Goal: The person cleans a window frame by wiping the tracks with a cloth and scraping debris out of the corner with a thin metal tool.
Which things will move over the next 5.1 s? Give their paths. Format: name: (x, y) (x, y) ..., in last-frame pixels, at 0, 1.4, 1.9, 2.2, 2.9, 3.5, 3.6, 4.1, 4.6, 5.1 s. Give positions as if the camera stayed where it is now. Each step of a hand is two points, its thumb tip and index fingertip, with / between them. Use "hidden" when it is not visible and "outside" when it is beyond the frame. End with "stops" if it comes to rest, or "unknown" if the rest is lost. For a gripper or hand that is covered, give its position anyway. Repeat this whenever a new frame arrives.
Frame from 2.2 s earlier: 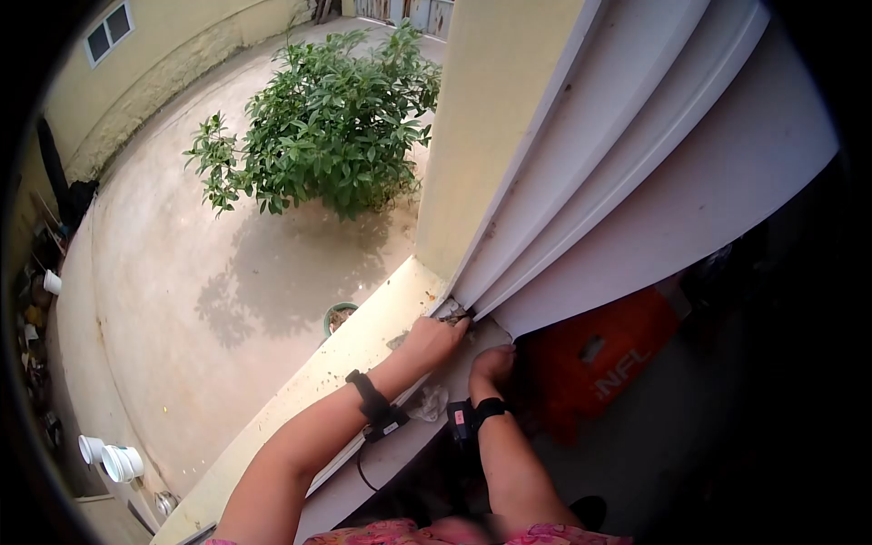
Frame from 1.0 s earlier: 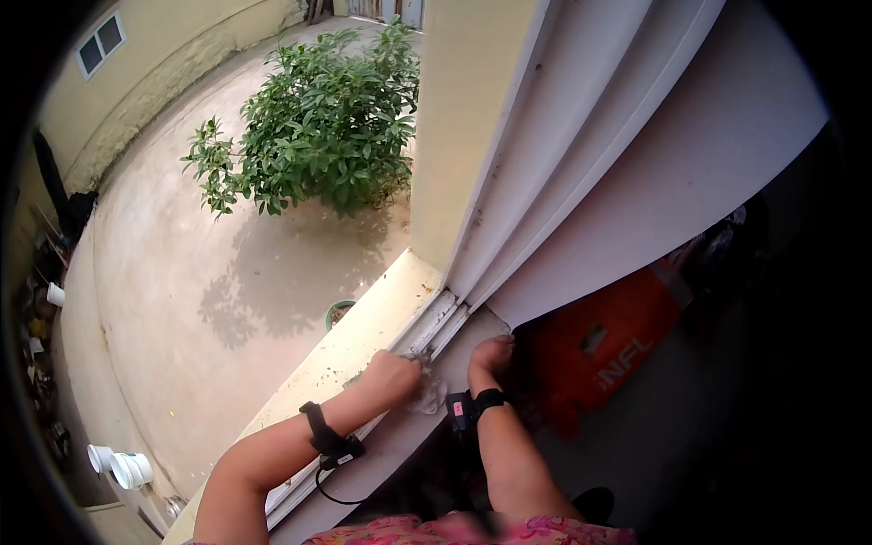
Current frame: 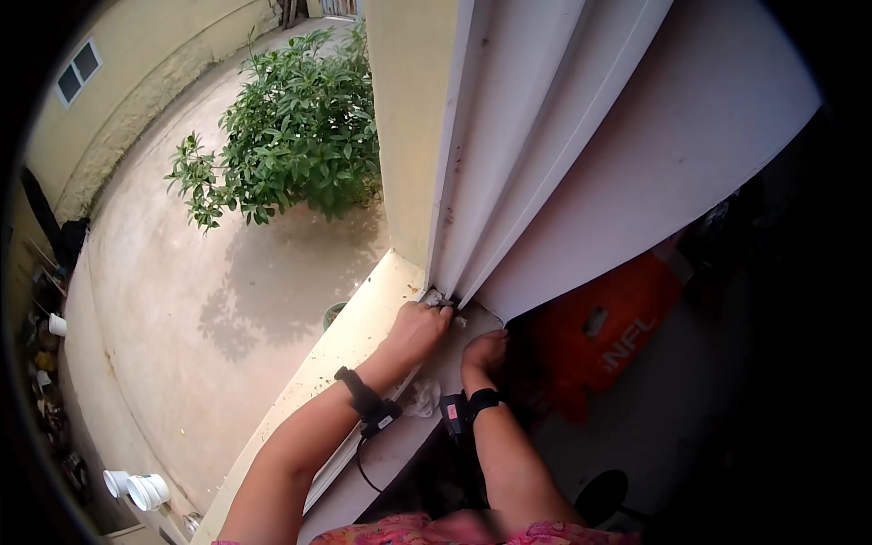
dirty gray-brown cleaning cloth: (436, 298) (437, 292) (412, 335) (396, 329) (396, 346) (407, 365) (407, 366) (386, 380) (278, 334) (418, 304)
left hand: (440, 321)/(440, 318) (433, 303)/(433, 303) (403, 347)/(405, 344) (393, 349)/(405, 335) (381, 354)/(385, 350) (387, 367)/(409, 349) (385, 369)/(407, 350) (366, 384)/(378, 372) (273, 341)/(271, 330) (403, 314)/(405, 301)

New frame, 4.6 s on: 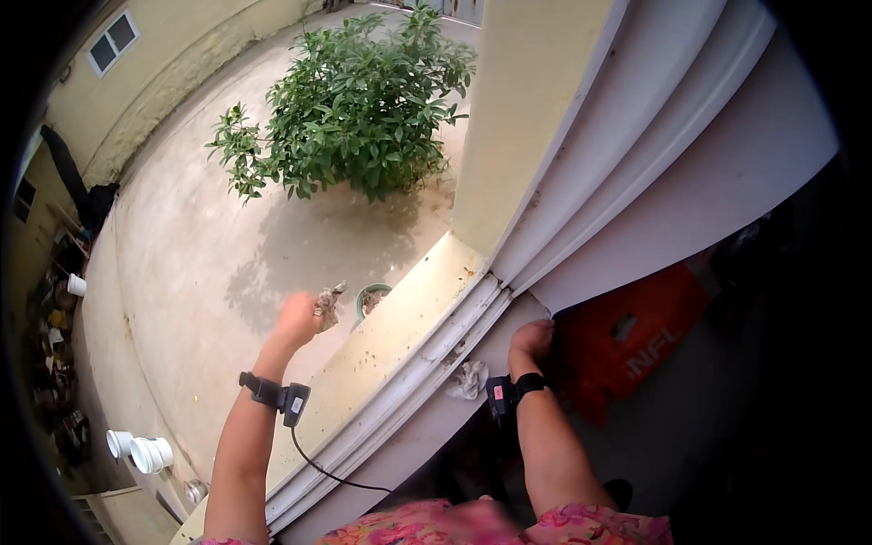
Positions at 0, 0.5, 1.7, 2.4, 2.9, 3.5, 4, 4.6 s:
dirty gray-brown cleaning cloth: (327, 305) (480, 285) (409, 348) (409, 339) (396, 328) (381, 278) (484, 298) (489, 287)
left hand: (321, 311)/(320, 300) (464, 294)/(467, 281) (400, 398)/(415, 378) (411, 370)/(425, 353) (383, 323)/(390, 309) (373, 292)/(379, 281) (468, 345)/(477, 339) (481, 314)/(484, 303)

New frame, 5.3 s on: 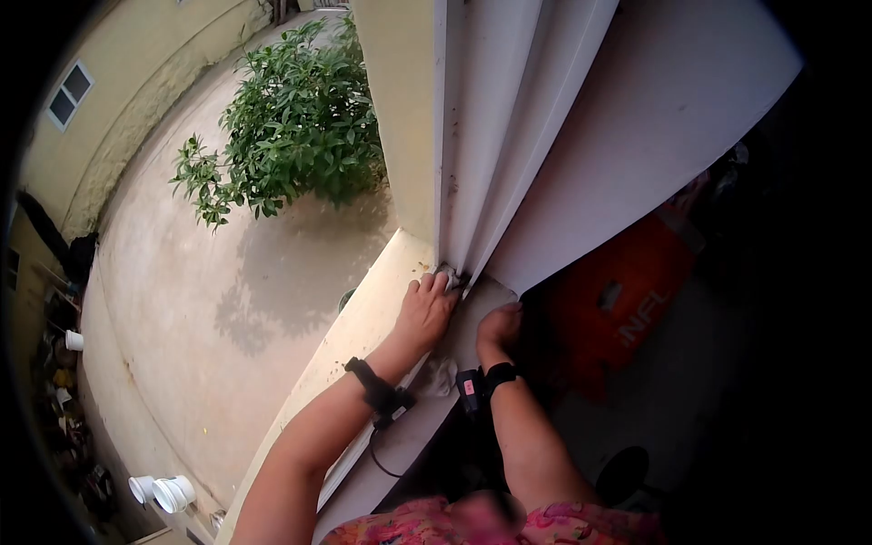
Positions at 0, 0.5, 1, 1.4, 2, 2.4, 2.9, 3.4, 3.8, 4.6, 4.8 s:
dirty gray-brown cleaning cloth: (451, 278) (431, 323) (425, 330) (427, 331) (423, 347) (421, 356) (404, 353) (289, 309) (271, 315) (300, 301) (392, 323)
left hand: (448, 303)/(457, 290) (419, 346)/(429, 338) (412, 358)/(422, 347) (410, 359)/(425, 343) (412, 366)/(413, 362) (406, 371)/(404, 365) (394, 369)/(392, 358) (293, 306)/(285, 298) (258, 306)/(256, 302) (308, 314)/(303, 307) (377, 341)/(375, 332)

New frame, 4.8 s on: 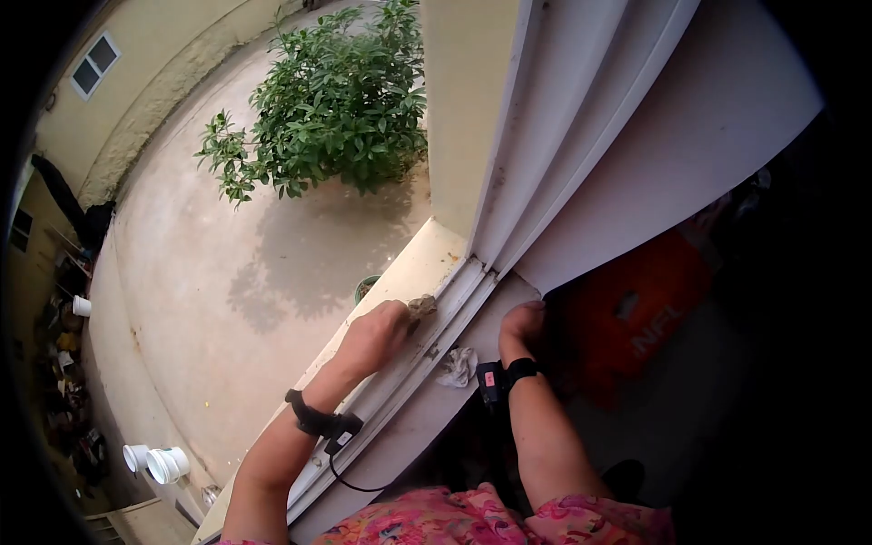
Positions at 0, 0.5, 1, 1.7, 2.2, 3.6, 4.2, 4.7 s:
dirty gray-brown cleaning cloth: (420, 309) (432, 320) (447, 318) (408, 312) (313, 299) (412, 329) (402, 339) (429, 341)
left hand: (403, 327)/(401, 317) (417, 358)/(431, 341) (427, 366)/(433, 352) (392, 343)/(393, 336) (296, 296)/(298, 287) (417, 372)/(427, 358) (423, 379)/(420, 370) (410, 370)/(415, 358)

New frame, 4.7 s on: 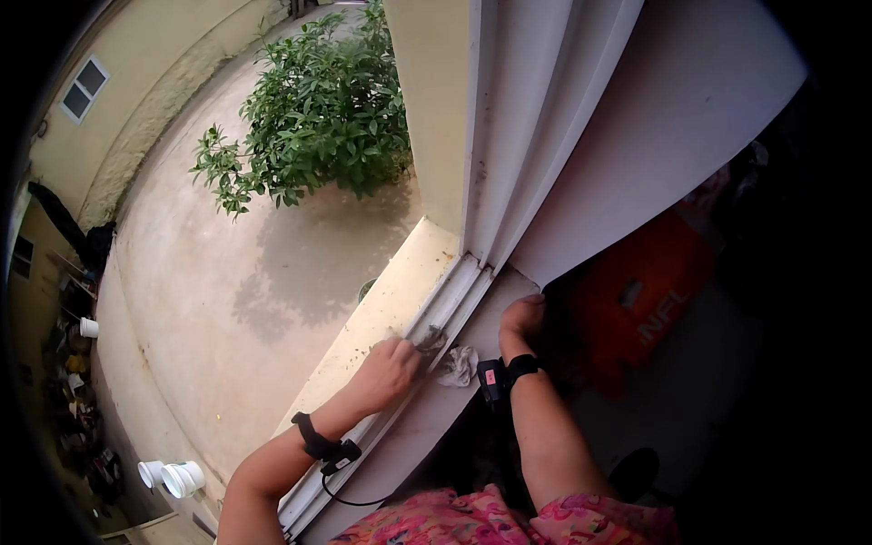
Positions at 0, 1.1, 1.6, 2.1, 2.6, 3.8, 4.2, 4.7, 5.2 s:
dirty gray-brown cleaning cloth: (426, 342) (414, 276) (469, 260) (427, 324) (401, 360) (309, 319) (313, 327) (399, 323) (381, 363)
left hand: (410, 372)/(414, 359) (405, 288)/(405, 276) (457, 279)/(460, 270) (408, 346)/(412, 337) (374, 385)/(391, 366) (304, 332)/(306, 310) (308, 330)/(313, 314) (388, 369)/(399, 358) (366, 397)/(383, 368)

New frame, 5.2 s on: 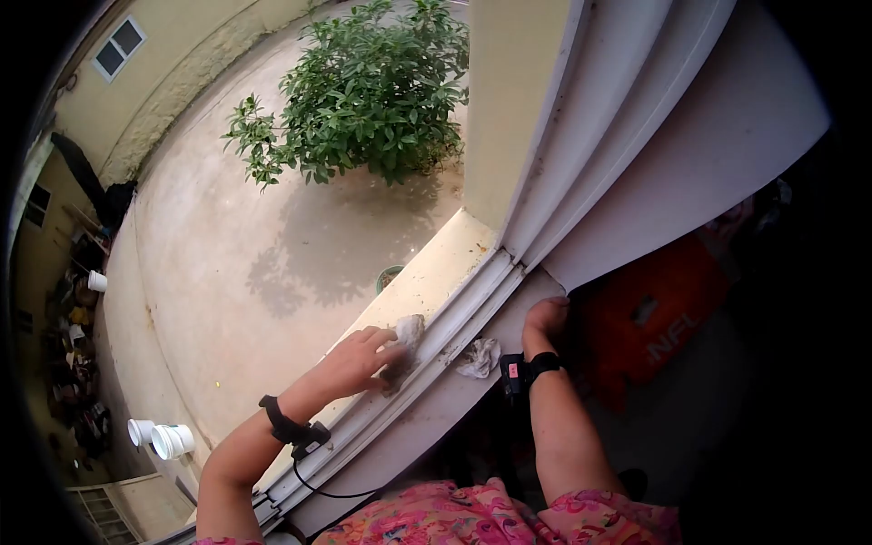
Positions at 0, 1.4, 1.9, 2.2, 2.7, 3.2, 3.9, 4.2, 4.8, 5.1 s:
dirty gray-brown cleaning cloth: (406, 345) (482, 258) (484, 259) (476, 271) (474, 270) (469, 277) (468, 276) (467, 278) (463, 275) (477, 261)
left hand: (385, 378)/(407, 350) (516, 282)/(527, 269) (505, 287)/(512, 277) (508, 292)/(511, 281) (519, 276)/(512, 275) (520, 281)/(516, 274) (514, 284)/(507, 279) (521, 279)/(516, 272) (517, 279)/(509, 276) (475, 265)/(474, 255)

